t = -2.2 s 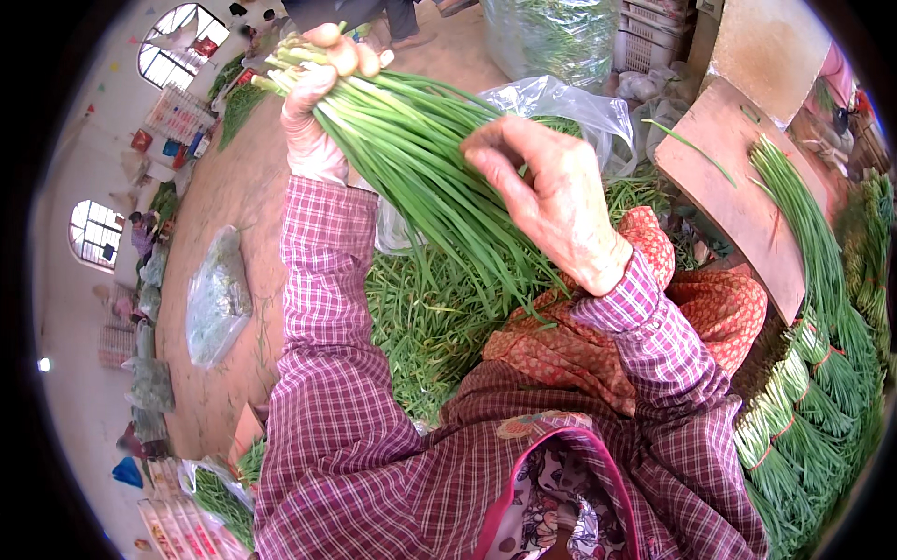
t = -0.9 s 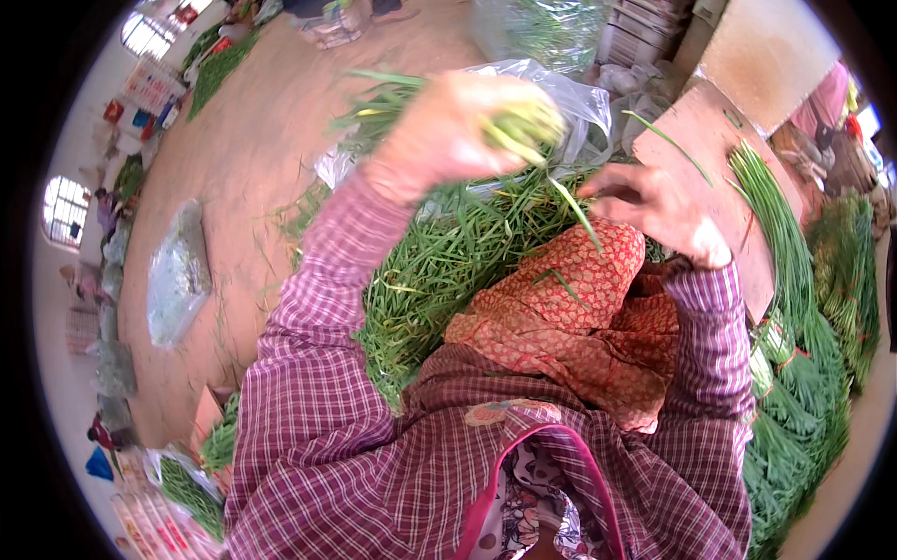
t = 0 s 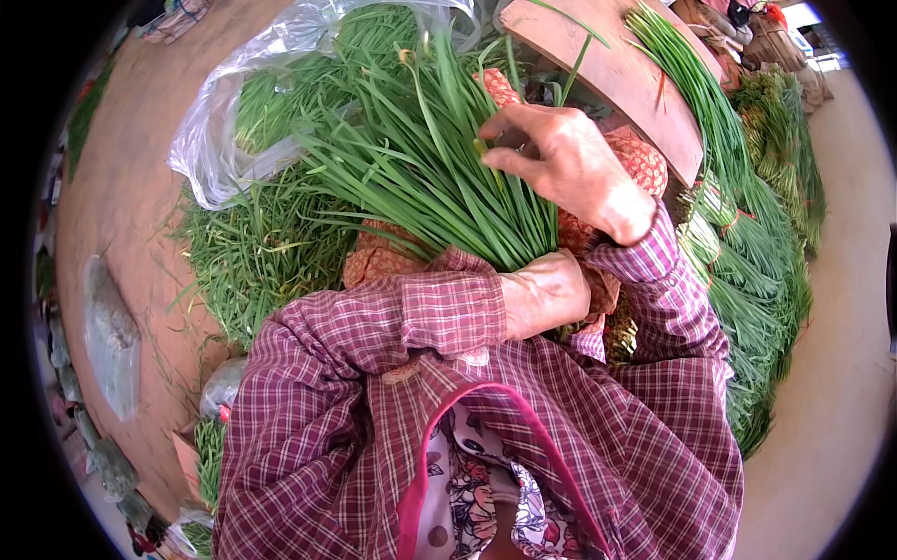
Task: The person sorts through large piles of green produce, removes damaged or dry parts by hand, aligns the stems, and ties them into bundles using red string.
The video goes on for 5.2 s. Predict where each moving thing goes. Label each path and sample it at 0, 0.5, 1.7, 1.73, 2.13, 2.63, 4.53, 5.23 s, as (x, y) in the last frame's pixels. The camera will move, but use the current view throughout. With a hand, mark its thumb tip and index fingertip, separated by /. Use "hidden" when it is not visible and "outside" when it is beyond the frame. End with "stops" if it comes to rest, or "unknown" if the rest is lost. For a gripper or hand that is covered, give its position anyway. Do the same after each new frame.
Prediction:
bunch of green garlic chives: (455, 175) (453, 168) (441, 172) (441, 171) (446, 172) (458, 162) stops
left hand: (549, 283)/(543, 281) (551, 260)/(550, 252) (562, 298)/(567, 290) (562, 299)/(567, 291) (569, 293)/(571, 289) (561, 296)/(561, 290) (581, 307)/(575, 295) (566, 291)/(568, 283)
right hand: (496, 152)/(499, 138) (515, 205)/(521, 187) (430, 113)/(457, 104) (433, 111)/(456, 103) (431, 104)/(452, 101) (425, 23)/(440, 11) outside (448, 23)/(449, 20)

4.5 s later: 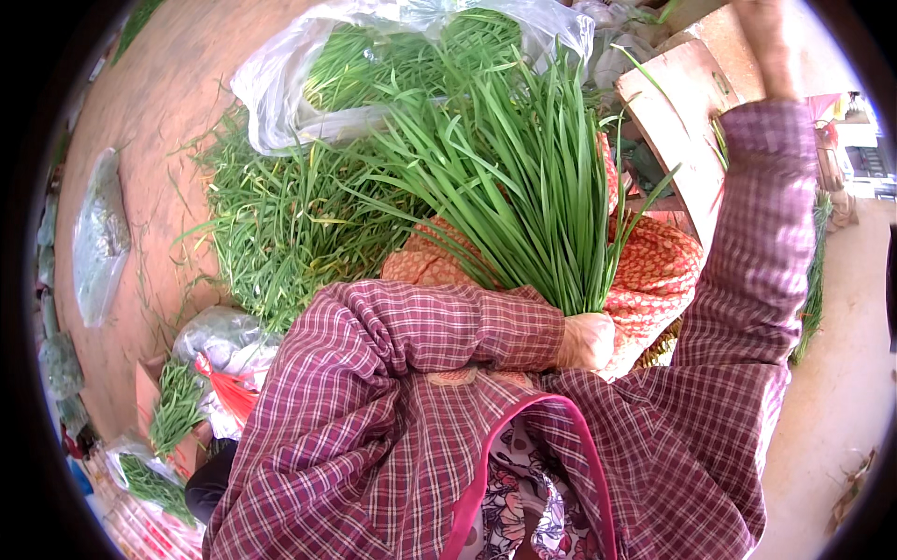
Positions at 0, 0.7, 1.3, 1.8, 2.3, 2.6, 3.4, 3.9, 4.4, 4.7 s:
bunch of green garlic chives: (526, 189) (530, 196) (524, 201) (524, 205) (515, 214) (509, 218) (425, 77) (373, 32) (374, 23) (379, 18)
left hand: (590, 364)/(588, 352) (584, 348)/(588, 341) (585, 350)/(589, 344) (589, 357)/(591, 347) (592, 357)/(593, 351) (619, 365)/(634, 352) outside unknown
right hand: outside (593, 77)/(588, 71) (531, 78)/(534, 68) (531, 100)/(536, 92) (477, 114)/(470, 93) (442, 160)/(447, 143) (712, 27)/outside (568, 120)/(556, 102) (489, 125)/(482, 119) (482, 119)/(478, 103)

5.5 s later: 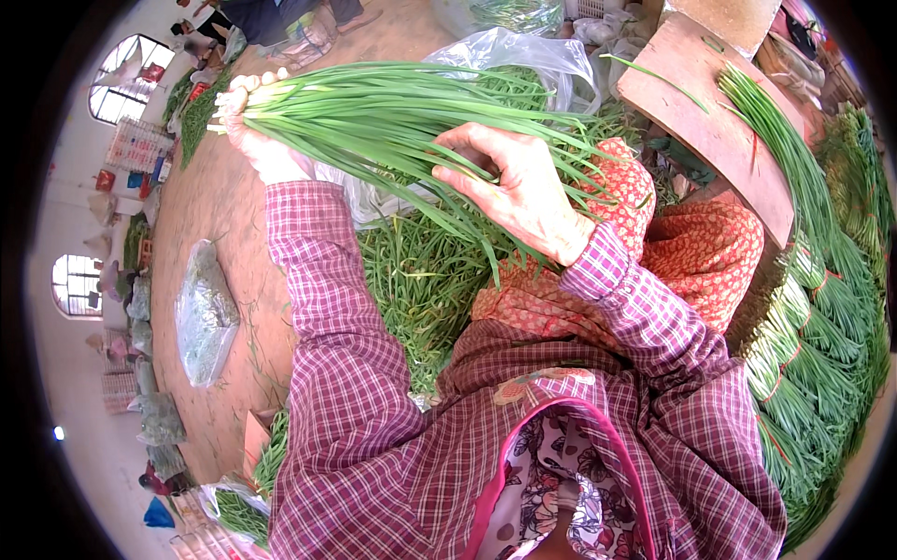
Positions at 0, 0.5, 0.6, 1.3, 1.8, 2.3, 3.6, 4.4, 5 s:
bunch of green garlic chives: (392, 118) (396, 120) (394, 125) (410, 135) (453, 122) (454, 117) hidden (781, 126) (762, 131)
left hand: (239, 92)/(244, 91) (233, 99)/(238, 94) (217, 115)/(224, 107) (206, 113)/(200, 76) (194, 133)/(190, 65) (310, 60)/(317, 31) unknown
right hand: (443, 177)/(445, 149) (424, 187)/(428, 172) (429, 219)/(431, 201) (462, 102)/outside (495, 46)/(482, 17) (587, 9)/(592, 4) unknown

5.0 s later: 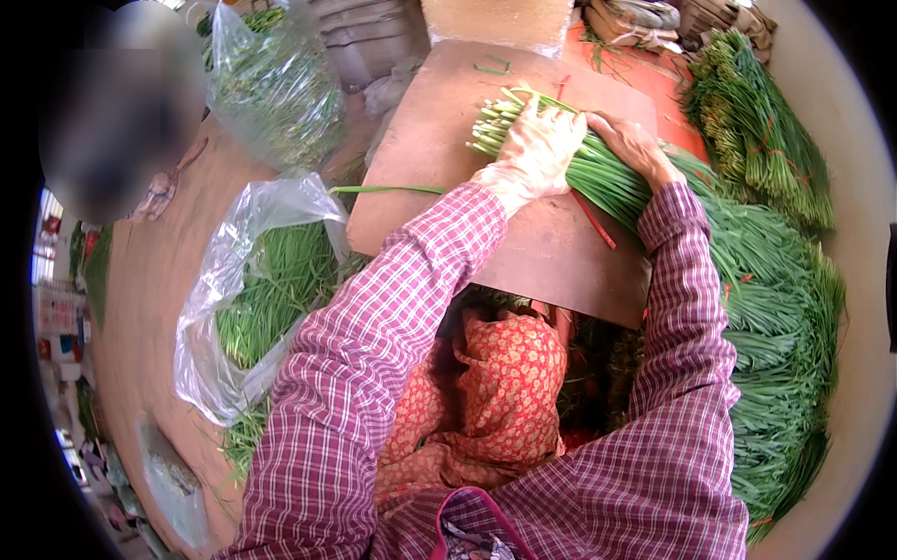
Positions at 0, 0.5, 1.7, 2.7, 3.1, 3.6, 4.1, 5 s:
bunch of green garlic chives: (586, 161) (551, 204) (534, 222) stops
bunch of green garlic chives: hidden hidden (274, 312) (285, 307) (253, 308) (254, 320) (258, 313) (256, 281)
left hand: (560, 174)/(580, 114) (539, 204)/(535, 124) (309, 375)/(311, 361) (318, 376)/(303, 361) (241, 352)/(234, 332) (235, 345)/(222, 319) (238, 320)/(225, 306) (235, 299)/(225, 290)
right hand: (586, 118)/(587, 113) (540, 172)/(546, 112) (286, 329)/(273, 326) (309, 299)/(284, 283) (296, 316)/(265, 281) (238, 325)/(218, 280) (229, 324)/(224, 299) (215, 277)/(221, 260)

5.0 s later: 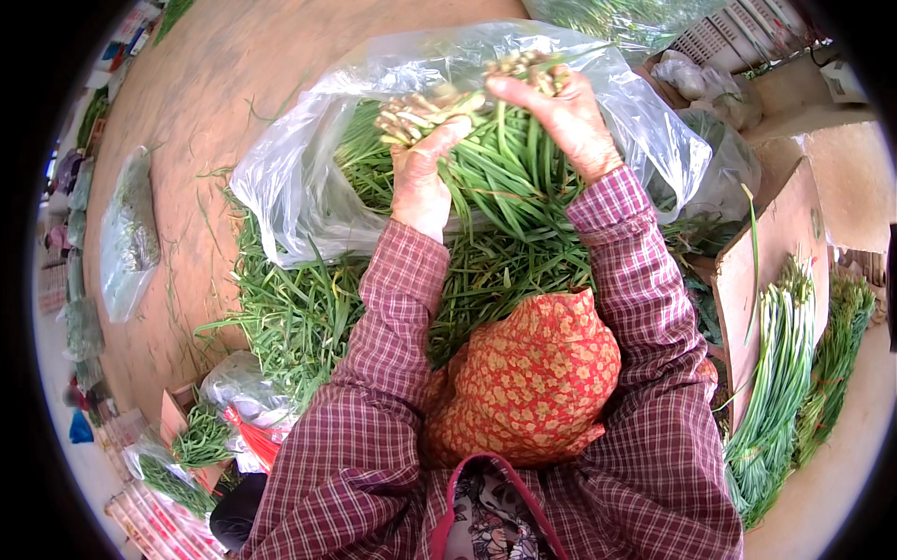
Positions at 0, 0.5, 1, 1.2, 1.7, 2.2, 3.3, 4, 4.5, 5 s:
bunch of green garlic chives: (526, 147) (550, 146) (583, 179) (600, 197) (453, 285) (340, 216) (316, 191) (328, 230) (322, 223) (329, 217)
smaller bunch of green garlic chives: (469, 161) (481, 168) (382, 172) (367, 146) (447, 276) stops
left hand: (465, 131)/(451, 105) (453, 112)/(438, 95) (321, 81)/(329, 79) (362, 84)/(352, 65) (470, 363)/(463, 125) (334, 291)/(344, 231) (291, 246)/(271, 176) (306, 256)/(298, 204) (296, 249)/(283, 194) (291, 245)/(283, 188)
right hand: (487, 90)/(490, 72) (534, 62)/(535, 56) unknown

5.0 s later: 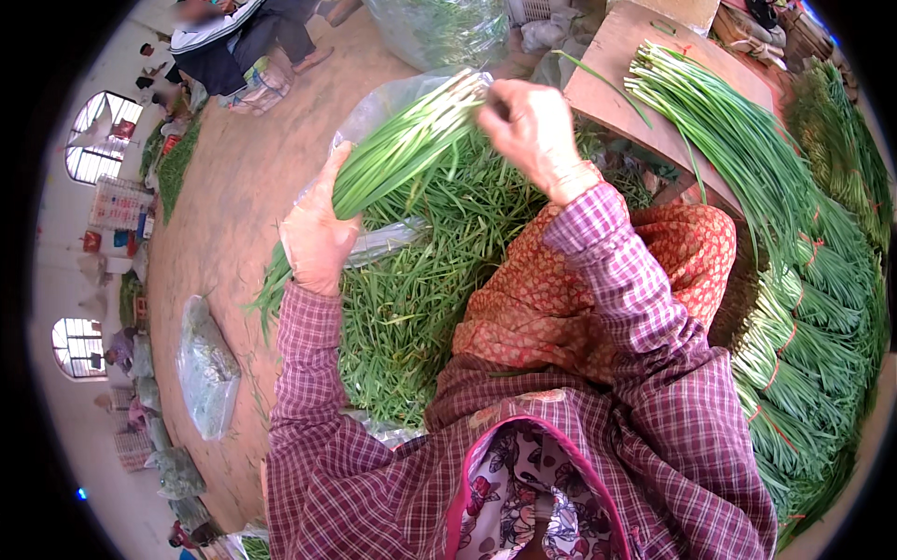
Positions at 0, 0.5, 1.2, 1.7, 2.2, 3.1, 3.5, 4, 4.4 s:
bunch of green garlic chives: (376, 168) (352, 179) (359, 178) (343, 197) (402, 225) (443, 240) (419, 240) (415, 240) (406, 241)
left hand: (357, 199)/(346, 146) (341, 212)/(323, 176) (368, 224)/(362, 196) (348, 243)/(354, 222) (408, 264)/(438, 242) (440, 284)/(460, 269) (421, 284)/(439, 270) (413, 286)/(436, 279) (403, 287)/(431, 282)
right hand: (485, 108)/(496, 105) (446, 125)/(466, 152) (431, 147)/(449, 143) (556, 76)/(532, 92) (434, 112)/(434, 88) (452, 113)/(450, 115) (525, 77)/(505, 96) (469, 110)/(466, 122) (502, 80)/(500, 93)

